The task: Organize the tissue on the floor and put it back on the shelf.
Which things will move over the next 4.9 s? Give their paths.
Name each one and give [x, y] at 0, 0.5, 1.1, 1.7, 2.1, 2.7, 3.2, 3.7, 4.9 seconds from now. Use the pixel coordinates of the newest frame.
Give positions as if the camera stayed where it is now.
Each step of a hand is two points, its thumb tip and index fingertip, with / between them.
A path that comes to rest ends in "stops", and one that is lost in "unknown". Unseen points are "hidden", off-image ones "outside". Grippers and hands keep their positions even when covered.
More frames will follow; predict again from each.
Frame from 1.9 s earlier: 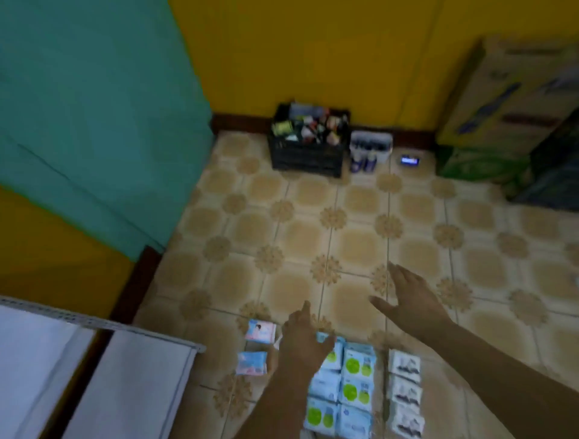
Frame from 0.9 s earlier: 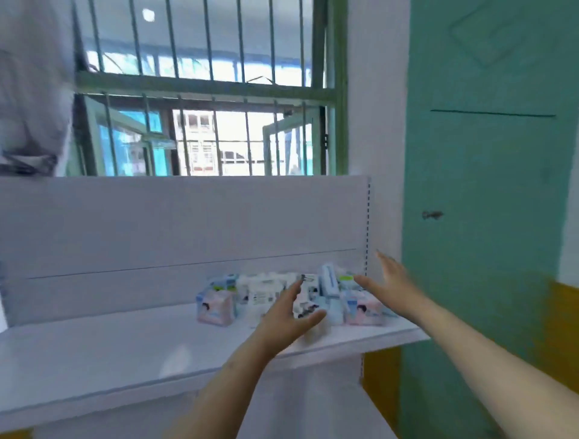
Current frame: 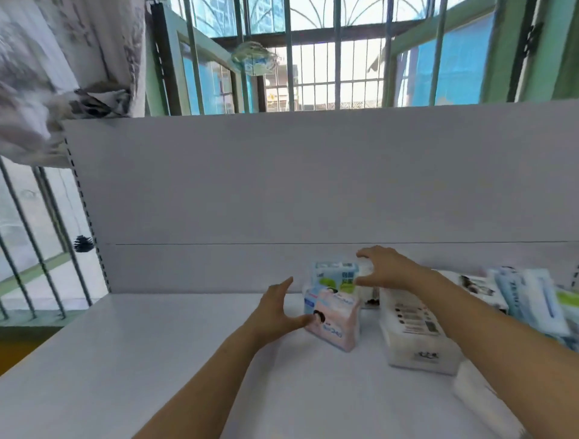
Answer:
pink tissue pack: [332, 319] [338, 313] [365, 247] outside hidden outside outside outside hidden
blue tissue pack with green circles: [335, 275] [326, 275] [440, 224] hidden hidden hidden outside outside outside
left hand: [314, 317]/[292, 276] [326, 319]/[326, 288] [365, 241]/[369, 234] outside unknown
right hand: [352, 282]/[356, 251] [332, 282]/[335, 272] [430, 238]/[452, 226] unknown

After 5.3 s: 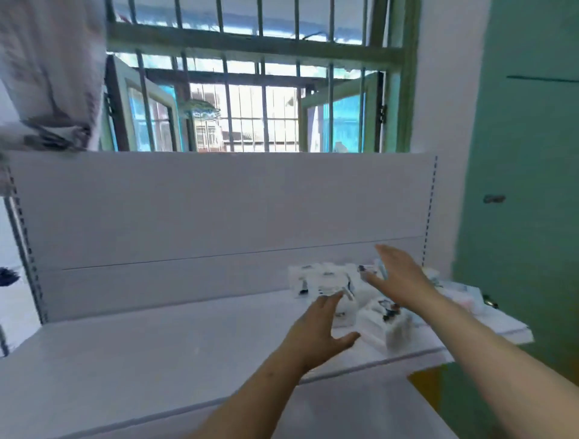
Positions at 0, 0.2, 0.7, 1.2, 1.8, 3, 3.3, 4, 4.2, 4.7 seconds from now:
white tissue pack: [340, 306] [340, 306] [333, 305] [335, 304] [308, 273] outside hidden hidden hidden hidden
white tissue pack: [364, 288] [364, 288] [356, 282] [360, 280] [347, 244] outside hidden hidden hidden hidden
left hand: [358, 331]/[342, 288] [317, 329]/[304, 290] [331, 319]/[318, 288] [329, 320]/[318, 286] [311, 291]/[291, 264] outside unknown
right hand: [361, 271]/[377, 243] [344, 280]/[357, 252] [341, 286]/[359, 276] [349, 277]/[367, 265] [341, 248]/[363, 229] outside unknown

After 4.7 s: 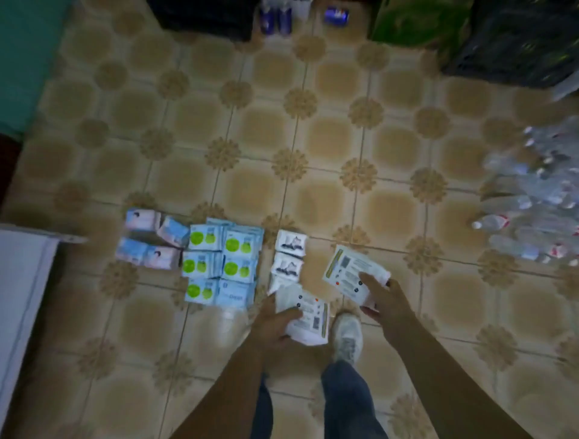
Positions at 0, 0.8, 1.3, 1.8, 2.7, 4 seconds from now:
white tissue pack: [303, 315] [318, 284] stops
white tissue pack: [356, 275] [332, 261] [319, 260] stops
left hand: [300, 310]/[290, 293] [296, 280]/[280, 269] [303, 285]/[299, 276] [257, 213]/[242, 193] unknown
right hand: [358, 272]/[373, 273] [339, 258]/[343, 257] [330, 263]/[336, 259] [321, 170]/[332, 157] unknown

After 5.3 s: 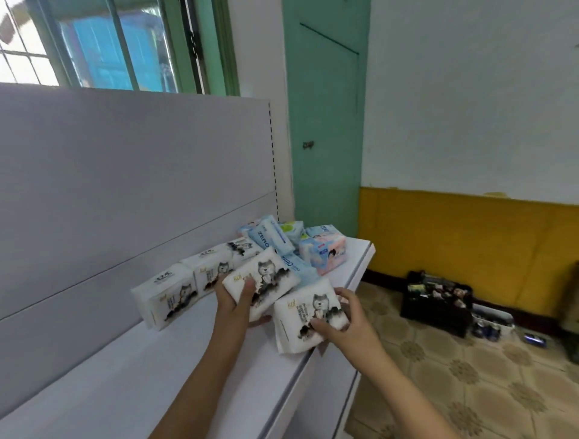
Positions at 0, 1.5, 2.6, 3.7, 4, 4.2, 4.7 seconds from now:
white tissue pack: [261, 281] outside outside hidden hidden hidden hidden
white tissue pack: [308, 314] outside outside outside stops
left hand: [253, 279]/[242, 271] outside outside outside outside outside/[542, 273] [347, 308]/[303, 281]
right hand: [312, 322]/[327, 292] outside outside outside outside outside [417, 316]/[403, 299]

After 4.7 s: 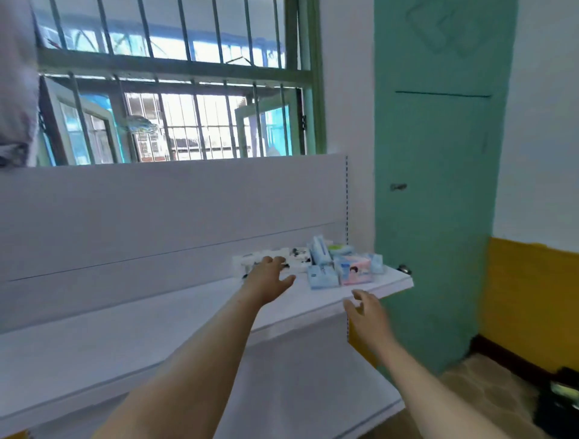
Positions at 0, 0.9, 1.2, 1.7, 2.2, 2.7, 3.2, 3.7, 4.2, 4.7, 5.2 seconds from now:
white tissue pack: [246, 265] [246, 271] [244, 272] [230, 254] [319, 325] outside outside outside outside outside outside
white tissue pack: [276, 257] [273, 260] [271, 259] [269, 231] [348, 305] outside hidden hidden outside outside outside
left hand: [293, 275]/[282, 259] [246, 276]/[233, 258] [246, 275]/[240, 266] [226, 247]/[228, 248] [307, 318]/[309, 313] outside outside outside outside outside outside
right hand: [344, 301]/[351, 294] [268, 260]/[276, 243] [263, 263]/[268, 250] [262, 223]/[274, 223] [343, 298]/[360, 296] outside unknown

